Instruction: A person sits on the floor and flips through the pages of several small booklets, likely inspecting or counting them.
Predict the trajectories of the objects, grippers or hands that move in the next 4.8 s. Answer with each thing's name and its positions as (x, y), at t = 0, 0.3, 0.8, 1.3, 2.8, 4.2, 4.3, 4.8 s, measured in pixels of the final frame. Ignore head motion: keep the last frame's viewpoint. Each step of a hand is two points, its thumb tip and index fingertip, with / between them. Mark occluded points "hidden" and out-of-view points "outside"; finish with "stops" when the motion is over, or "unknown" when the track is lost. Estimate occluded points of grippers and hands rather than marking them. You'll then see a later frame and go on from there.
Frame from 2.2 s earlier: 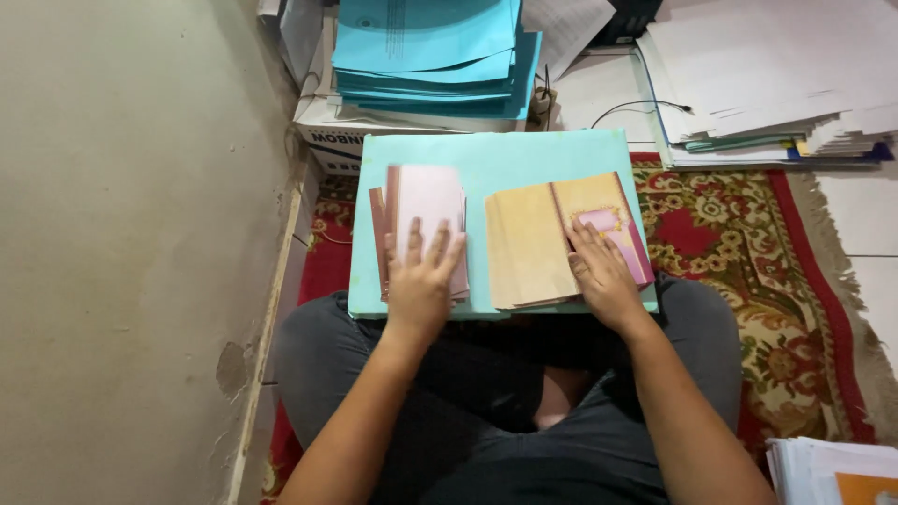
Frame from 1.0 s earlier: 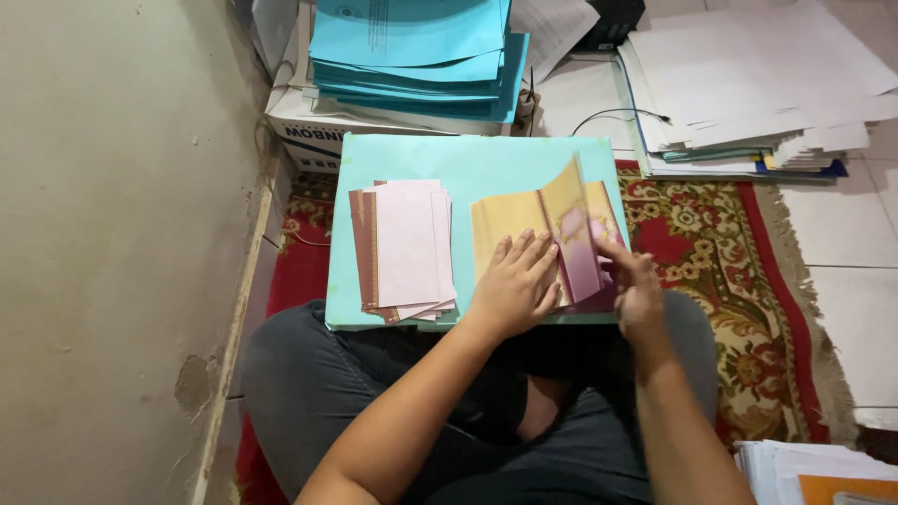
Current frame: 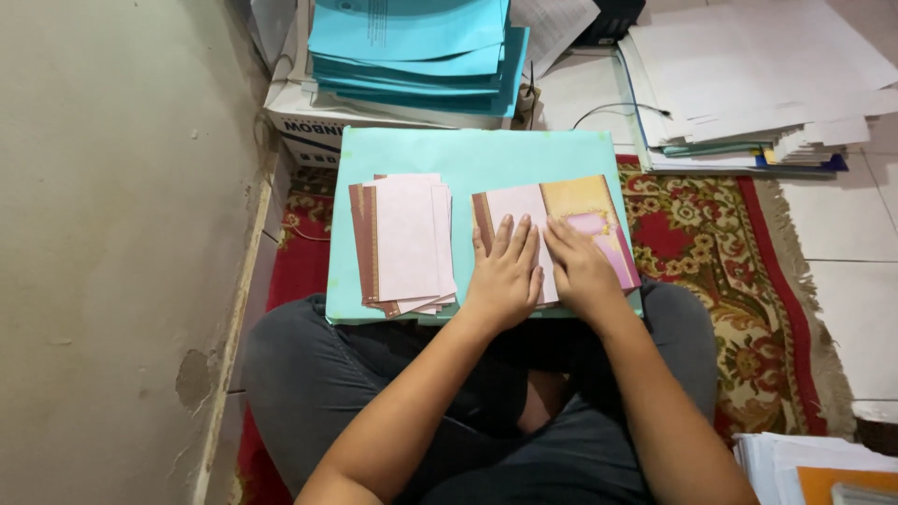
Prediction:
pink and yellow invitation card: (514, 247) (513, 248) (513, 247) (513, 246) (517, 275) (418, 248) stops
pink and yellow invitation card: (584, 233) (584, 233) (584, 233) (584, 233) (584, 233) (560, 233) (557, 234) (536, 234)
left hand: (540, 271)/(537, 231) (535, 267)/(532, 228) (536, 268)/(530, 226) (537, 268)/(531, 226) (528, 340)/(558, 282) (565, 277)/(559, 235) (565, 276)/(559, 235) (566, 291)/(562, 249)
right hand: (556, 259)/(541, 231) (553, 249)/(538, 217) (547, 219)/(530, 186) (554, 240)/(536, 205) (560, 237)/(553, 209) (627, 249)/(634, 231) (626, 248)/(631, 235) (620, 286)/(547, 257)

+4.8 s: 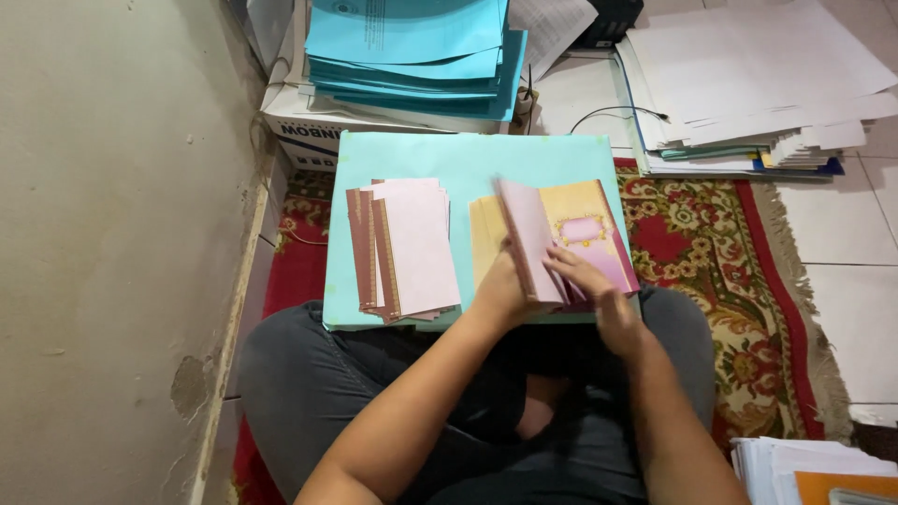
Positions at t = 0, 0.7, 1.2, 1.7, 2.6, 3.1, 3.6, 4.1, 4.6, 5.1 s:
pink and yellow invitation card: (533, 245) (510, 253) (511, 253) (514, 255) (520, 255) (517, 256) (521, 272) (415, 252) stops
pink and yellow invitation card: (585, 238) (585, 238) (585, 238) (585, 238) (585, 238) (585, 238) (585, 238) (585, 238) (585, 238) (555, 253)
left hand: (563, 298)/(559, 256) (534, 260)/(529, 224) (533, 259)/(526, 220) (542, 225)/(538, 193) (537, 224)/(520, 188) (541, 222)/(521, 189) (529, 327)/(547, 288) (443, 321)/(449, 281) (561, 292)/(561, 252) (547, 291)/(546, 262)
right hand: (617, 295)/(545, 264) (550, 253)/(530, 218) (558, 268)/(541, 233) (569, 284)/(554, 242) (549, 231)/(533, 197) (566, 294)/(555, 252) (575, 277)/(561, 250) (567, 282)/(562, 255) (610, 270)/(639, 245) (605, 287)/(554, 265)

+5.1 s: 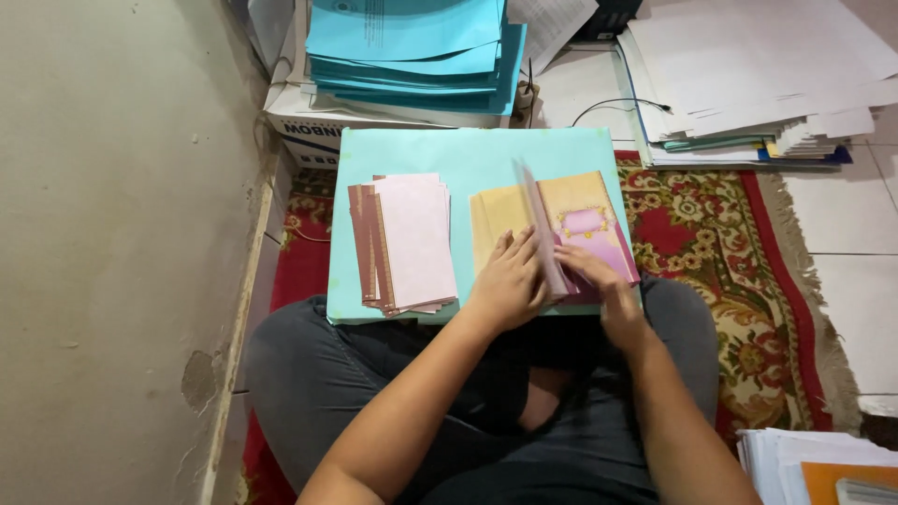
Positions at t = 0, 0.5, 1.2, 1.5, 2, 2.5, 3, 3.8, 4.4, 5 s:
pink and yellow invitation card: (542, 238) (502, 246) (502, 246) (501, 246) (505, 244) (508, 245) (513, 248) (516, 245) (511, 248) (497, 256)
left hand: (546, 283)/(545, 254) (535, 253)/(525, 214) (525, 254)/(521, 215) (526, 255)/(522, 216) (526, 254)/(522, 214) (525, 254)/(519, 216) (545, 210)/(539, 180) (537, 245)/(527, 207) (534, 212)/(528, 180) (507, 288)/(539, 262)
right hand: (602, 277)/(552, 257) (554, 279)/(545, 263) (551, 261)/(532, 225) (555, 254)/(534, 218) (562, 277)/(549, 236) (550, 225)/(536, 189) (562, 277)/(553, 232) (540, 216)/(522, 186) (556, 250)/(537, 213) (552, 210)/(548, 192)

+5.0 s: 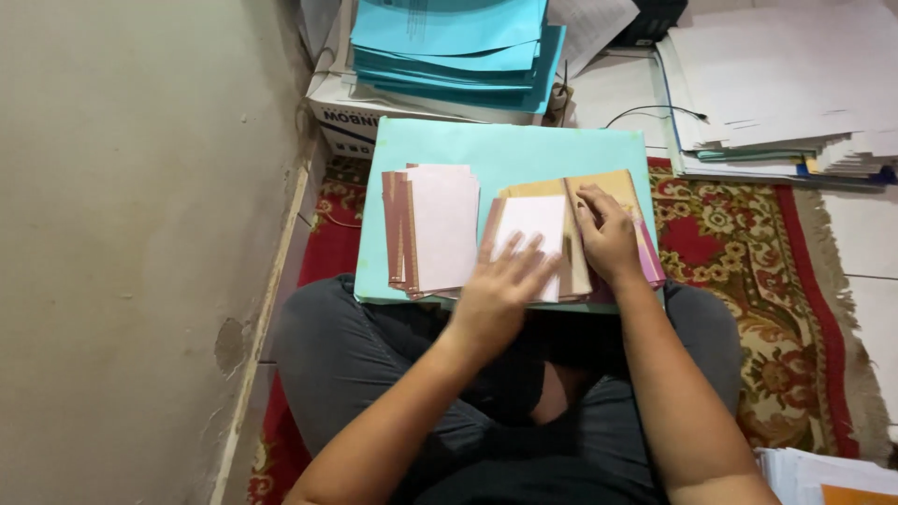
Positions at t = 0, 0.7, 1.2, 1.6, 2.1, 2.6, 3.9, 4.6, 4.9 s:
pink and yellow invitation card: (522, 248) (438, 233) stops
pink and yellow invitation card: (579, 233) (579, 233) (580, 228) (551, 225) (553, 238) (565, 238) (545, 237) stops
left hand: (530, 281)/(563, 256) (572, 255)/(568, 224) (575, 277)/(579, 241) (553, 270)/(554, 227) (566, 244)/(568, 215) (555, 219)/(557, 187) (551, 221)/(545, 186) stops
right hand: (579, 209)/(576, 191) (603, 209)/(593, 193) (638, 247)/(640, 221) (579, 253)/(565, 240) (579, 272)/(569, 251) (568, 247)/(557, 210) (562, 228)/(565, 192) (563, 230)/(572, 195) (578, 267)/(573, 229)

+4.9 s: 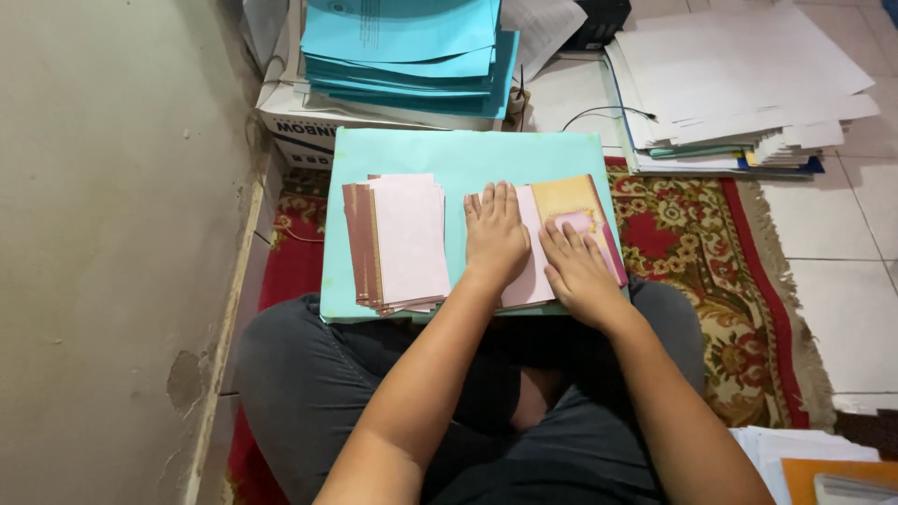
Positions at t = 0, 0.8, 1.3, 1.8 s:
pink and yellow invitation card: (511, 247) (506, 249) (510, 246) (465, 250)
left hand: (516, 224)/(510, 190) (530, 208)/(527, 180) (541, 291)/(533, 246) (463, 294)/(491, 265)
right hand: (546, 270)/(539, 233) (550, 280)/(544, 240) (533, 212)/(524, 185) (569, 193)/(552, 187)

